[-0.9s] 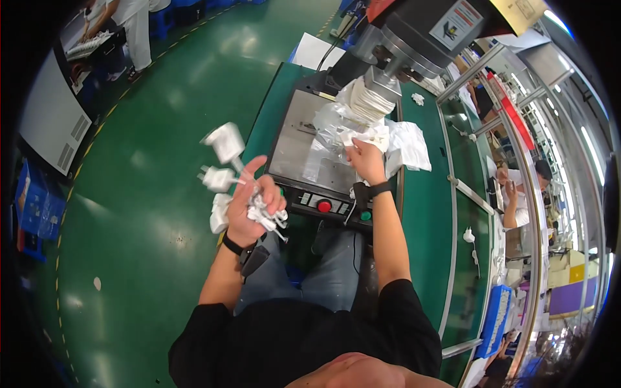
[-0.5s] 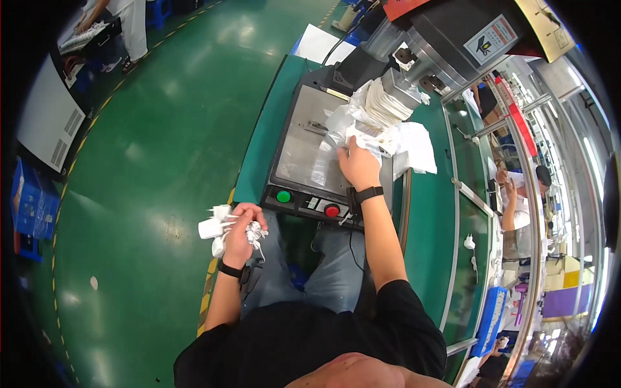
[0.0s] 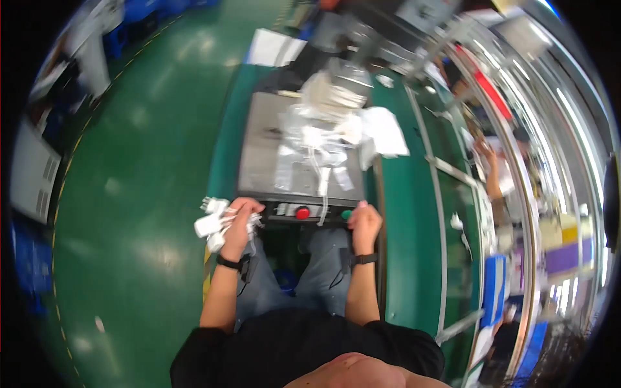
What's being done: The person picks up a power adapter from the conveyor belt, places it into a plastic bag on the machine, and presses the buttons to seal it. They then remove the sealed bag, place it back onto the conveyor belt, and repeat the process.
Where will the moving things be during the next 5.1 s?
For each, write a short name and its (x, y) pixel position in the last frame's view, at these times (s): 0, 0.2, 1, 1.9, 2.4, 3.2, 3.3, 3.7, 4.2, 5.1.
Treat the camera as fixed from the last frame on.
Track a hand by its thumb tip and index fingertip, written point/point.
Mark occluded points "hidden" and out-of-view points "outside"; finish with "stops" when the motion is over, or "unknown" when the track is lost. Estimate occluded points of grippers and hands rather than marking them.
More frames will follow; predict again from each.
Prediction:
bunch of white power adapters: (223, 223) (218, 225) (221, 232) (272, 164) (257, 208) (207, 240) (214, 233) (217, 229) (215, 224) (240, 195)
white power adapter with cable: (312, 139) (312, 139) (312, 139) (311, 141) (286, 181) hidden hidden hidden hidden hidden
white power adapter with cable: (456, 222) (456, 222) (456, 222) (499, 228) (346, 164) (308, 131) stops
left hand: (248, 204)/(255, 207) (240, 202)/(247, 206) (211, 196)/(221, 160) (286, 141)/(296, 140) (249, 183)/(269, 168) (236, 217)/(242, 215) (245, 213)/(251, 212) (243, 204)/(248, 206) (233, 199)/(238, 204) (257, 178)/(262, 161)
right hand: (354, 201)/(349, 210) (326, 216)/(328, 216) (457, 207)/(459, 205) (490, 238)/(495, 226) (354, 172)/(347, 175) (316, 159)/(317, 145) (335, 171)/(337, 167) (320, 222)/(327, 223) (256, 284)/(264, 273) (460, 220)/(464, 218)

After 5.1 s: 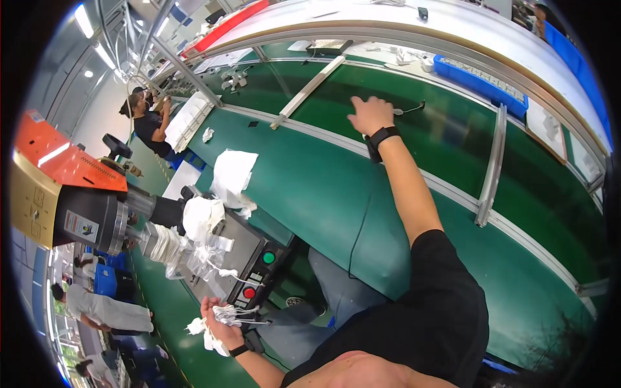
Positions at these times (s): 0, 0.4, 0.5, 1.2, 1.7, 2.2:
bunch of white power adapters: (215, 325) (219, 294) (221, 293) (224, 288) (216, 342) (242, 368)
white power adapter with cable: (202, 255) (202, 255) (202, 255) (207, 262) (181, 319) hidden
white power adapter with cable: (362, 128) (369, 129) (366, 117) (331, 156) (231, 232) (214, 238)
left hand: (209, 310)/(205, 298) (209, 280)/(206, 270) (209, 279)/(206, 269) (210, 272)/(217, 261) (198, 330)/(197, 310) (233, 357)/(234, 349)
right hand: (345, 120)/(350, 110) (361, 131)/(363, 121) (360, 121)/(360, 113) (323, 192)/(317, 157) (218, 243)/(222, 233) (206, 247)/(209, 237)

